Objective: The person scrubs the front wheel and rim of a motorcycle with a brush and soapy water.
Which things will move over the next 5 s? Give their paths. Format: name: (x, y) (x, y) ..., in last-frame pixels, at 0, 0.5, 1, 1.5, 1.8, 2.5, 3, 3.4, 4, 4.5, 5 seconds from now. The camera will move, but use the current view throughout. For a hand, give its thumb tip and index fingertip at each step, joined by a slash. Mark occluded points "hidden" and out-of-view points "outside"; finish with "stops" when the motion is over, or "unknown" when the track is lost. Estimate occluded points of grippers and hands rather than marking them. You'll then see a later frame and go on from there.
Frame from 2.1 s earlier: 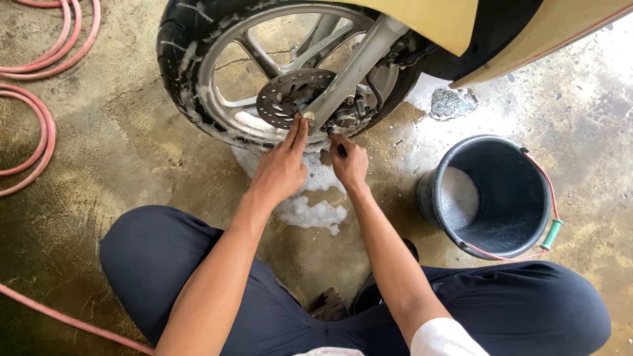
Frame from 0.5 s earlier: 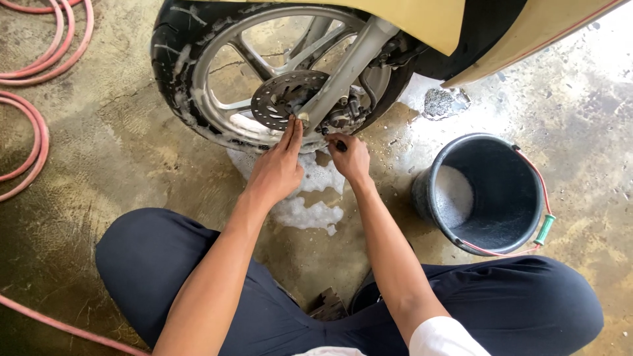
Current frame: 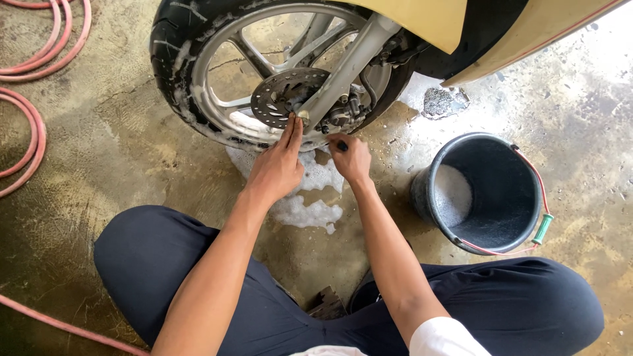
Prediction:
small black-handled brush: (336, 142) (348, 138) (360, 136) (364, 142) (358, 143) (348, 144) (349, 142) (332, 150) (323, 148) (322, 147) (364, 147)
left hand: (290, 161)/(297, 118) (290, 161)/(297, 119) (289, 164)/(295, 120) (289, 164)/(295, 120) (289, 164)/(297, 119) (287, 167)/(296, 122) (288, 165)/(294, 122) (286, 163)/(296, 121) (284, 164)/(297, 122) (286, 163)/(296, 126) (327, 156)/(341, 130)
right hand: (329, 146)/(326, 139) (340, 139)/(336, 131) (354, 137)/(350, 127) (360, 143)/(355, 136) (352, 145)/(349, 135) (341, 146)/(340, 139) (341, 145)/(339, 138) (329, 152)/(325, 145) (318, 156)/(315, 148) (317, 156)/(314, 148) (362, 152)/(359, 143)

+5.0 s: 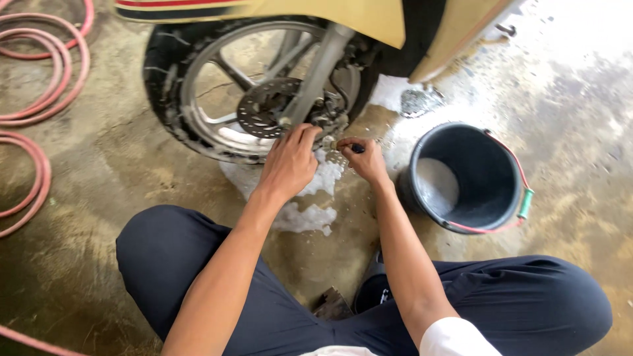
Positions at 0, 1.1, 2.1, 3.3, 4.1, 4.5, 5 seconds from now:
small black-handled brush: (344, 146) (424, 177) (454, 165) (255, 94) (232, 85) (238, 81) (247, 87)
left hand: (309, 155)/(319, 130) (367, 181)/(400, 147) (358, 175)/(389, 137) (233, 148)/(224, 107) (247, 140)/(236, 99) (257, 132)/(240, 91) (259, 129)/(241, 98)
right hand: (343, 152)/(340, 144) (414, 180)/(415, 177) (451, 167)/(452, 163) (270, 102)/(266, 96) (235, 95)/(227, 88) (251, 93)/(245, 87) (263, 99)/(254, 95)

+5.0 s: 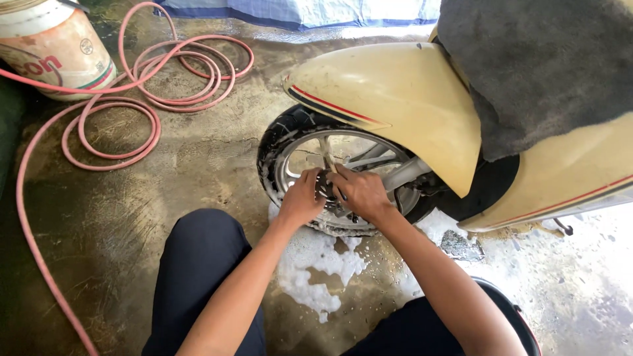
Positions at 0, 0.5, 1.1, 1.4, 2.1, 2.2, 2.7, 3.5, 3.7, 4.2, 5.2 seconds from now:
left hand: (319, 198)/(320, 170) (321, 203)/(320, 177) (317, 206)/(320, 173) (318, 212)/(319, 173) (327, 206)/(320, 171) (325, 204)/(321, 170) stops
right hand: (337, 182)/(333, 176) (329, 183)/(320, 174) (335, 181)/(330, 172) (338, 180)/(331, 172) (334, 178)/(331, 171) (336, 176)/(330, 168) (337, 179)/(333, 172) (337, 175)/(328, 169) (337, 174)/(330, 169) (336, 177)/(332, 171) (334, 173)/(329, 166)

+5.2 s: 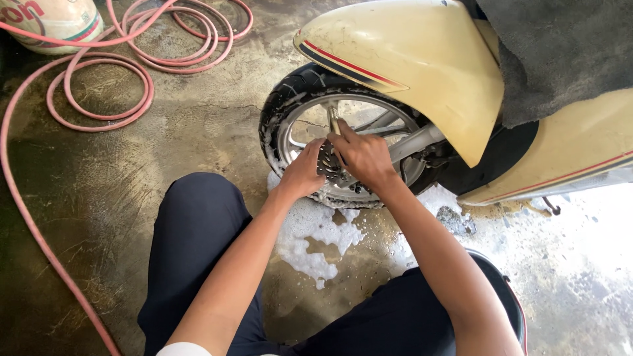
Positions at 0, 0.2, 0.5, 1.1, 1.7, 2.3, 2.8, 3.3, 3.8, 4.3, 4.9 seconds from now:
small black-handled brush: (334, 128) (333, 128) (336, 130) (331, 130) (332, 129) (334, 125) (343, 135) (339, 125) (331, 131) (336, 131) (349, 117)
right hand: (338, 142)/(332, 134) (337, 146)/(331, 138) (340, 144)/(334, 136) (332, 142)/(328, 137) (332, 147)/(327, 137) (338, 145)/(337, 135) (342, 136)/(339, 127) (339, 128)/(336, 118) (339, 127)/(331, 125) (335, 136)/(332, 125) (343, 126)/(349, 126)

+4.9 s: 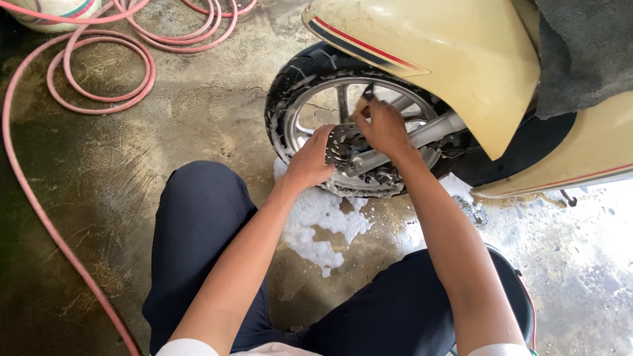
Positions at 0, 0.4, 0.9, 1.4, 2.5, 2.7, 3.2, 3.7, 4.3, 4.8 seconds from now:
small black-handled brush: (363, 103) (365, 98) (367, 101) (372, 103) (375, 101) (383, 99) (380, 98) (381, 100) (380, 107) (376, 105)
right hand: (356, 113)/(362, 112) (357, 111)/(367, 107) (365, 113)/(373, 95) (375, 118)/(380, 97) (378, 117)/(382, 106) (379, 112)/(385, 108) (376, 111)/(387, 98) (376, 112)/(385, 103) (384, 122)/(392, 106) (378, 120)/(387, 101)

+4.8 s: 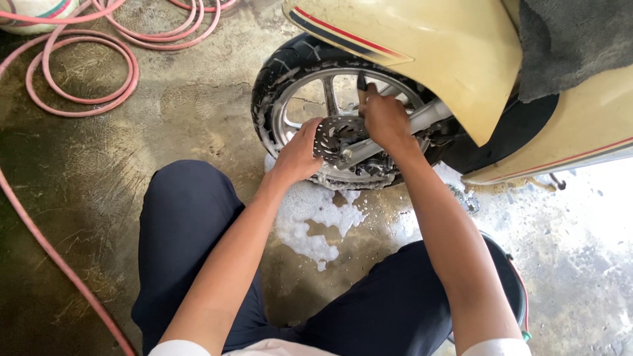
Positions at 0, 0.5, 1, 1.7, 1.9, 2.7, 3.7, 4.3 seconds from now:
small black-handled brush: (362, 94) (365, 98) (348, 116) (348, 113) (363, 116) (461, 192) (462, 296) (471, 300)
left hand: (319, 156)/(321, 121) (320, 156)/(322, 119) (319, 157)/(322, 118) (323, 157)/(323, 118) (324, 156)/(328, 114) (395, 194)/(423, 163) (429, 262)/(455, 248) (435, 260)/(444, 230)
right hand: (365, 110)/(373, 90) (350, 107)/(361, 102) (347, 113)/(342, 110) (351, 112)/(342, 104) (360, 111)/(355, 102) (462, 201)/(461, 190) (484, 302)/(490, 303) (496, 312)/(489, 315)

